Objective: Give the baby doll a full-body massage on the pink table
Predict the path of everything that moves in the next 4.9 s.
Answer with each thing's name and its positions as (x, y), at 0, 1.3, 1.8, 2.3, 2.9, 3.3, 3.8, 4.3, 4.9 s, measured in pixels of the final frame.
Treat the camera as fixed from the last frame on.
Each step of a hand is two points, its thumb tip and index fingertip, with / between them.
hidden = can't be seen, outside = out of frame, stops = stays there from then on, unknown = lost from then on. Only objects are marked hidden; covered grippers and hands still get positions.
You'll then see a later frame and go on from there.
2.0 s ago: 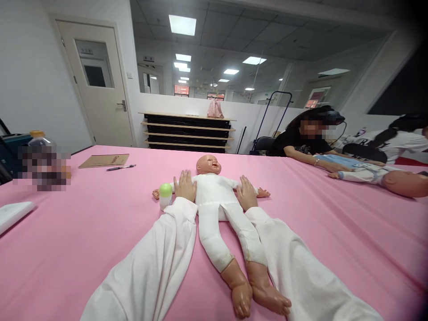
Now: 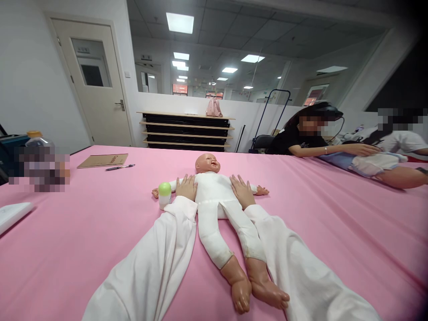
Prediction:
right hand: (233, 186)/(230, 177) (235, 186)/(238, 184) (234, 185)/(233, 176) (235, 187)/(237, 182) (242, 184)/(242, 177) (233, 219)/(225, 199) (223, 229)/(212, 211) (222, 235)/(211, 219) (233, 243)/(222, 224)

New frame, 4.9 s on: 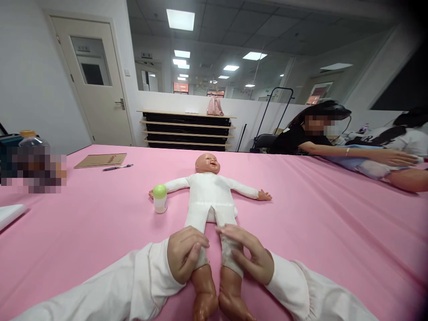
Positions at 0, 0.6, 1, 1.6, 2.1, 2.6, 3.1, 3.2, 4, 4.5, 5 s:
left hand: (199, 243)/(211, 245) (209, 245)/(216, 251) (193, 228)/(206, 236) (206, 235)/(216, 238) (196, 220)/(200, 209) (206, 236)/(214, 234) (192, 221)/(197, 228) (194, 218)/(200, 214) (185, 217)/(193, 231) (205, 231)/(210, 216) (191, 223)/(198, 233)
right hand: (232, 250)/(221, 230) (224, 251)/(210, 245) (247, 237)/(229, 225) (229, 252)/(213, 239) (241, 216)/(236, 203) (225, 248)/(212, 234) (240, 219)/(235, 203) (238, 217)/(233, 200) (243, 220)/(232, 204) (223, 239)/(213, 219) (242, 224)/(231, 220)

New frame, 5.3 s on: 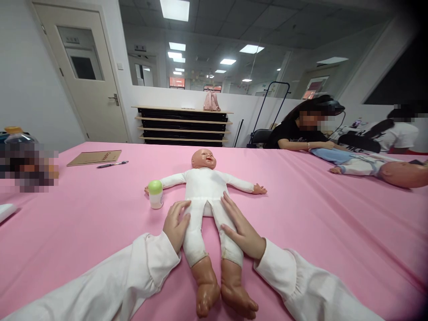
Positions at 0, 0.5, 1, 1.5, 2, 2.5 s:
left hand: (188, 212)/(191, 204) (198, 230)/(207, 238) (187, 210)/(194, 211) (202, 231)/(210, 231) (203, 242)/(209, 256) (191, 227)/(196, 240)
right hand: (222, 223)/(220, 198) (228, 249)/(213, 240) (224, 221)/(215, 204) (222, 253)/(206, 245) (227, 276)/(219, 276) (237, 249)/(250, 259)

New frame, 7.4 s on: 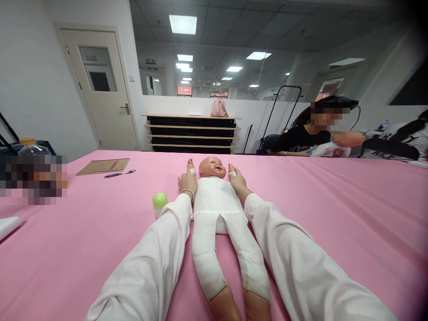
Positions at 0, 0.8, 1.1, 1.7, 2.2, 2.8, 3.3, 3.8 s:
left hand: (194, 173)/(187, 165) (192, 180)/(179, 167) (188, 192)/(186, 181) (193, 185)/(185, 174) (193, 178)/(193, 173) (194, 181)/(187, 170) (189, 205)/(195, 197) (189, 191)/(183, 179)

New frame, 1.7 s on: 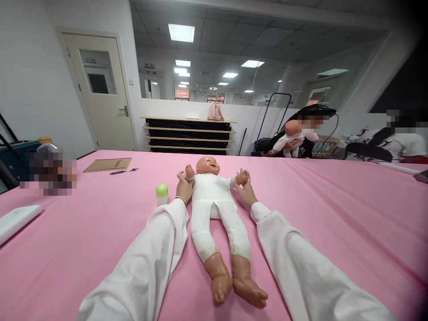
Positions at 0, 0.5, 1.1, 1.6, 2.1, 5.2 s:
left hand: (192, 180)/(184, 171) (192, 175)/(191, 171) (192, 177)/(186, 168) (188, 197)/(193, 190) (188, 186)/(183, 175) (191, 184)/(190, 176)
right hand: (234, 183)/(243, 170) (228, 176)/(227, 169) (229, 178)/(239, 170) (230, 198)/(229, 192) (234, 186)/(245, 174) (232, 188)/(238, 174)

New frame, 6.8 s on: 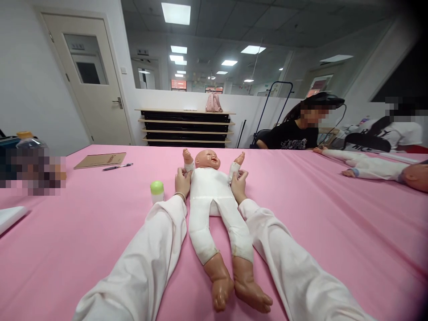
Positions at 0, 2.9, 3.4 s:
left hand: (190, 171)/(187, 173) (189, 187)/(190, 179) (189, 173)/(184, 166)

